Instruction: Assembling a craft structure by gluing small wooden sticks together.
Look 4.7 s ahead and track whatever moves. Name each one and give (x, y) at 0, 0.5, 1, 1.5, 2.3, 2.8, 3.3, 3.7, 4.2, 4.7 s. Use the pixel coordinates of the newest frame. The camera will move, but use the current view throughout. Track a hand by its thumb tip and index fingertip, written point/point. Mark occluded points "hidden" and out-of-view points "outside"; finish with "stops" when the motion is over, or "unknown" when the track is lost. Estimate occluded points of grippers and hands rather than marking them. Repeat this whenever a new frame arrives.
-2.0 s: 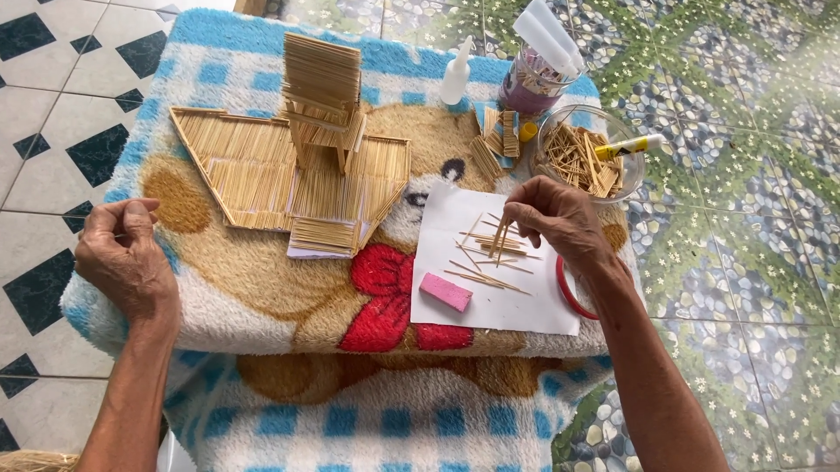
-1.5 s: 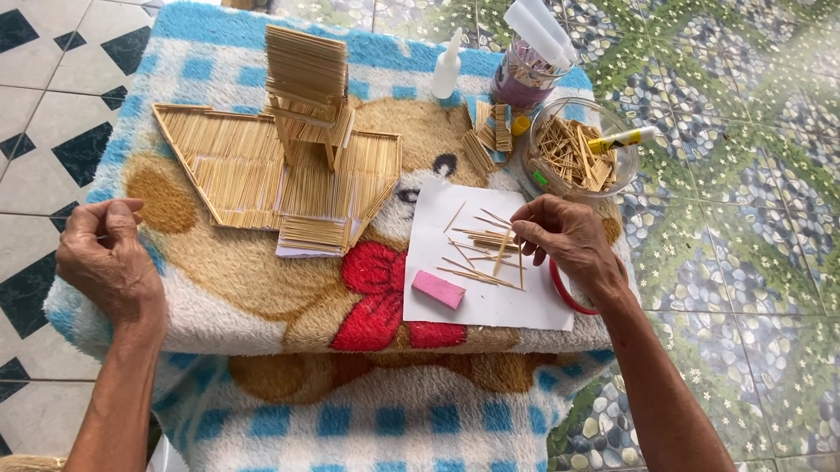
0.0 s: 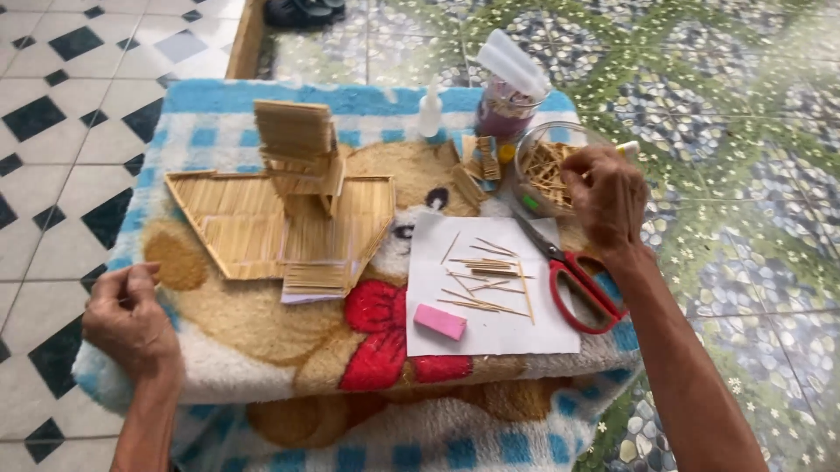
short thick wooden stick piece: (492, 273) (492, 273) (488, 271) (494, 271) (486, 255) (466, 279) (483, 283) (486, 284) (490, 290) (513, 281)
right hand: (567, 172)/(563, 176) (464, 226)/(464, 231) (498, 274)/(499, 269) (498, 273)/(498, 272) (491, 272)/(483, 256) (471, 299)/(465, 282) (485, 295)/(484, 283) (484, 292)/(484, 283) (497, 304)/(492, 290) (518, 297)/(511, 286)

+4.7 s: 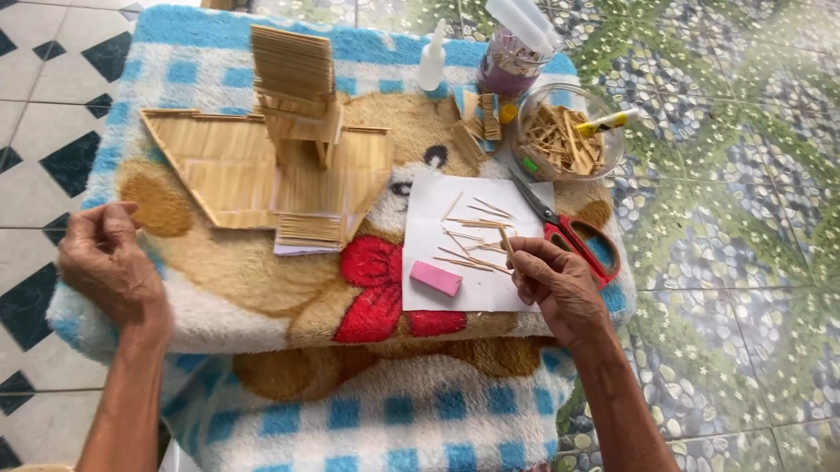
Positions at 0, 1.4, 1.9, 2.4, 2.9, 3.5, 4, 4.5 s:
short thick wooden stick piece: (508, 244) (332, 270) (345, 276) (350, 283) stops
left hand: (111, 210)/(127, 209) (107, 206)/(127, 211) (98, 205)/(125, 215) (122, 222)/(136, 212) (122, 211)/(137, 213) (122, 202)/(141, 214) (130, 228)/(145, 236) unknown
right hand: (516, 258)/(509, 248) (331, 277)/(328, 273) (335, 283)/(334, 278) (611, 128)/(611, 124) (523, 58)/(525, 51) (555, 1)/outside outside (530, 0)/outside

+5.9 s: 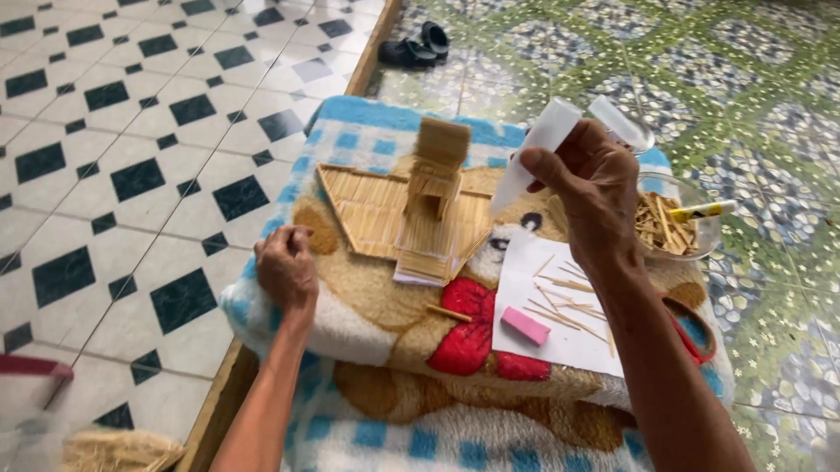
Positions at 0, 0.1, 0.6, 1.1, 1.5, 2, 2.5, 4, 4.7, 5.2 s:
translucent white glue bottle: (537, 152) (502, 167) (422, 194) (387, 211) (373, 215) (377, 217) (380, 219) (385, 230) (397, 231) (410, 227)
right hand: (528, 154)/(536, 139) (486, 172)/(502, 158) (392, 204)/(426, 193) (358, 225)/(389, 204) (342, 226)/(372, 202) (347, 223)/(376, 203) (351, 223)/(377, 208) (359, 229)/(383, 217) (371, 231)/(396, 218) (383, 228)/(409, 214)

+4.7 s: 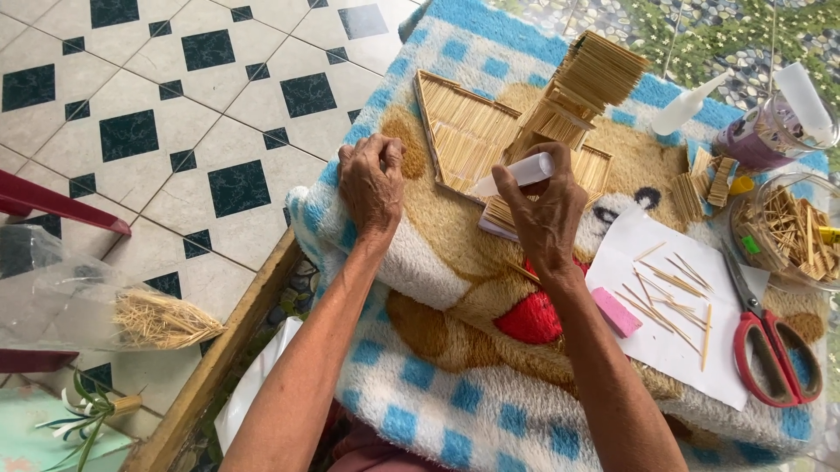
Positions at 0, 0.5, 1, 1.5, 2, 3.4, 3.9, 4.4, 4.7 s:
translucent white glue bottle: (517, 174) (536, 174) (511, 154) (506, 159) (498, 182) (492, 187) (494, 186) (532, 162) (533, 169)
right hand: (495, 167)/(529, 159) (512, 167)/(548, 158) (486, 155)/(521, 137) (495, 166)/(525, 141) (494, 189)/(503, 174) (490, 195)/(488, 172) (492, 194)/(489, 172) (516, 171)/(558, 135) (520, 164)/(541, 147)

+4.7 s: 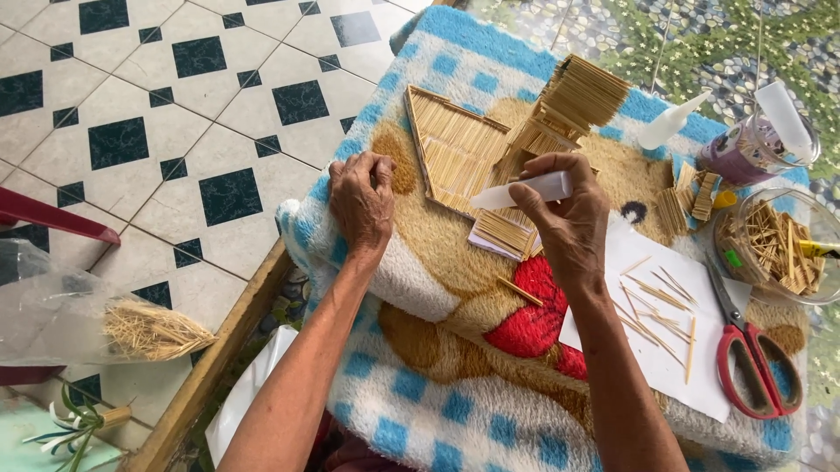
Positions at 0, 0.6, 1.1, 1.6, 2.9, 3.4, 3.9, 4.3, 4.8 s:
translucent white glue bottle: (526, 190) (508, 184) (507, 160) (492, 156) (464, 160) (463, 159) (460, 163) stops
right hand: (514, 185)/(535, 168) (496, 194)/(524, 146) (493, 158)/(523, 122) (474, 163)/(505, 114) (450, 162)/(464, 127) (450, 159)/(461, 126) (445, 163)/(457, 129) (445, 164)/(456, 132) (443, 165)/(452, 133)

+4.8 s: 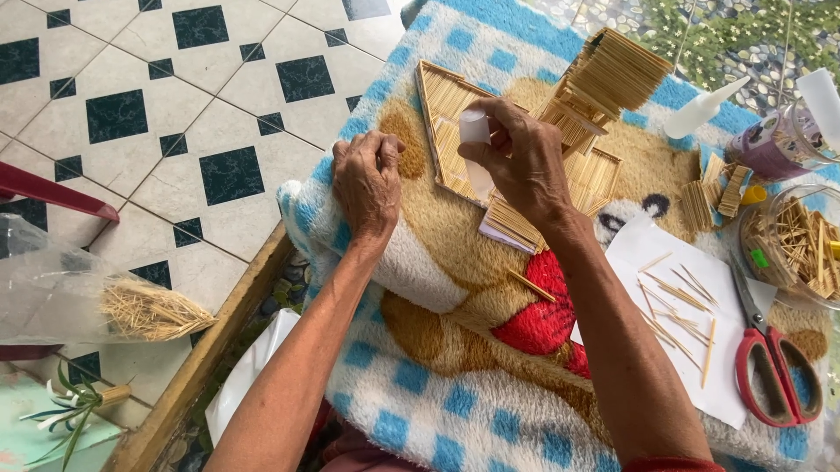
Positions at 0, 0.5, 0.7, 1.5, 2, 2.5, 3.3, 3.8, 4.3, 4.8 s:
translucent white glue bottle: (475, 149) (472, 152) (472, 143) (523, 146) (531, 165) (522, 171) (508, 170) (506, 174) (510, 181) (516, 186)
right hand: (460, 149)/(471, 115) (457, 146)/(469, 113) (458, 143)/(472, 107) (495, 136)/(536, 127) (508, 162)/(534, 146) (515, 176)/(541, 158) (497, 175)/(521, 154) (497, 181)/(523, 159) (499, 188)/(524, 165) (507, 195)/(533, 173)

